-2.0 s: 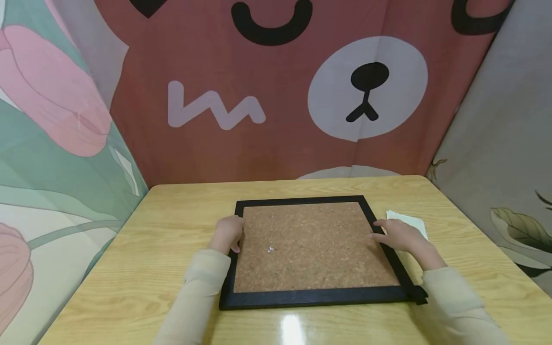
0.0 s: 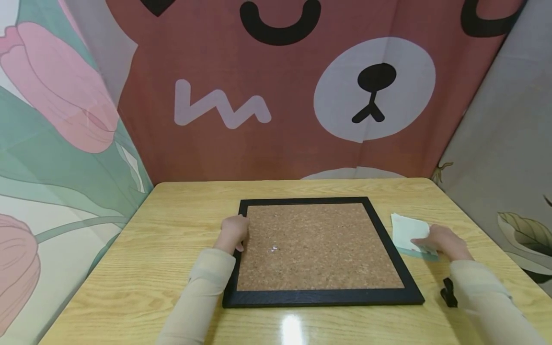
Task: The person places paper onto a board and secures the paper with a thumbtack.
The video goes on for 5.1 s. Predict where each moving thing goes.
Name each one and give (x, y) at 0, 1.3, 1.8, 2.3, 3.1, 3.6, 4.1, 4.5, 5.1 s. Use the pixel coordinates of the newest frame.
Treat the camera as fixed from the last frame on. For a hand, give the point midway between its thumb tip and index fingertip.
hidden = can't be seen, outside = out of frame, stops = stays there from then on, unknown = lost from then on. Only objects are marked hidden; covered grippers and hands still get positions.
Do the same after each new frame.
pale green note paper: (413, 237) (416, 238) (417, 239) (418, 241) (419, 235) (410, 220) (394, 218) (381, 217) (366, 218)
right hand: (427, 243) (435, 235) unknown

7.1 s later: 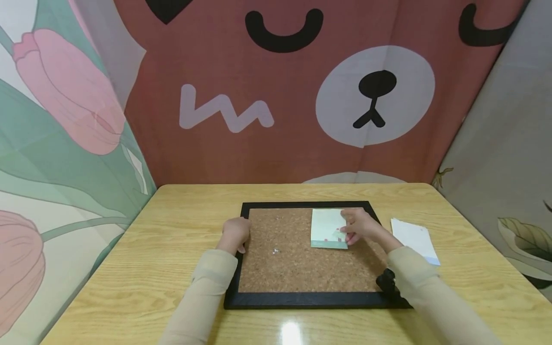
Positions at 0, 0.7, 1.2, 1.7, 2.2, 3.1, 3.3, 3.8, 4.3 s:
pale green note paper: (329, 228) (315, 227) (305, 228) (298, 228) (285, 226) (268, 225) stops
right hand: (344, 220) (329, 220) (319, 219) (311, 219) (297, 218) (281, 217) (280, 217) (278, 218) (277, 222)

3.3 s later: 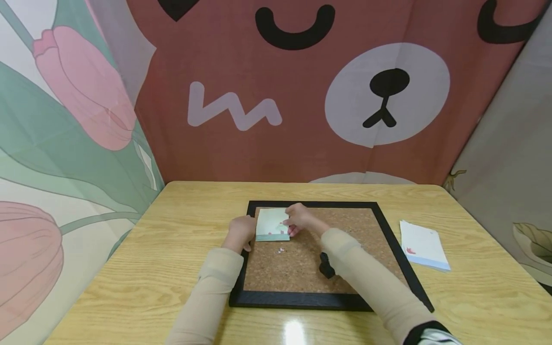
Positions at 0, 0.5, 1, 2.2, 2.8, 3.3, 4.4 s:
right hand: (286, 217) (284, 218) (283, 222) (280, 221) (281, 222) (281, 222) (277, 224)

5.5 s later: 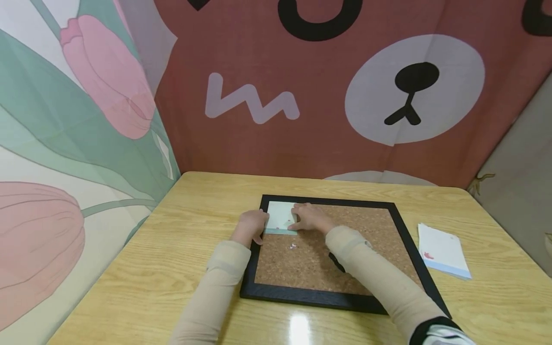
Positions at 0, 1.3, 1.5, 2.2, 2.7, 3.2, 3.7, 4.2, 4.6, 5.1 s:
metal thumbtack: hidden (246, 245) (246, 245) (250, 240) (252, 236) (251, 234) (256, 228) (273, 213) (281, 204) (282, 208)
left hand: (264, 234) (246, 244) (246, 245) (248, 238) (250, 232) (248, 229) (255, 227) (273, 216) (282, 208) (283, 209)

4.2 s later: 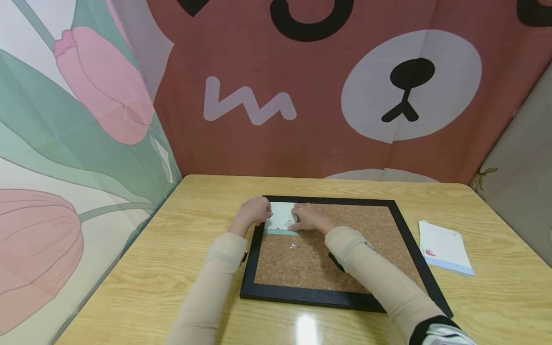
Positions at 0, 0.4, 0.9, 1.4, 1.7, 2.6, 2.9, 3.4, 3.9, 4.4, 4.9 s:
metal thumbtack: (272, 214) (280, 204) (282, 208) stops
left hand: (273, 216) (281, 208) (283, 210) (283, 210) (284, 209) (282, 210) (283, 210) (283, 209) (283, 209) (283, 216) (278, 218)

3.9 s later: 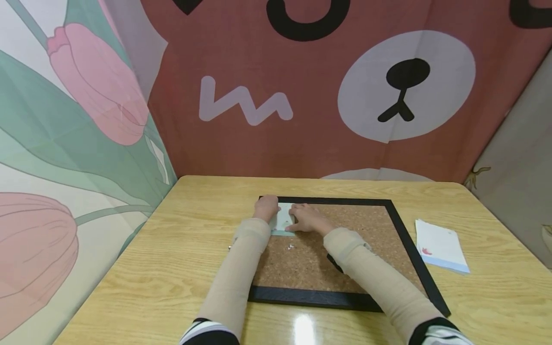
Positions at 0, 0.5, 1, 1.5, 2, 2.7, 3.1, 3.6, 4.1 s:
left hand: (280, 210) (280, 217) (276, 219) (272, 226) (272, 223) (275, 220) stops

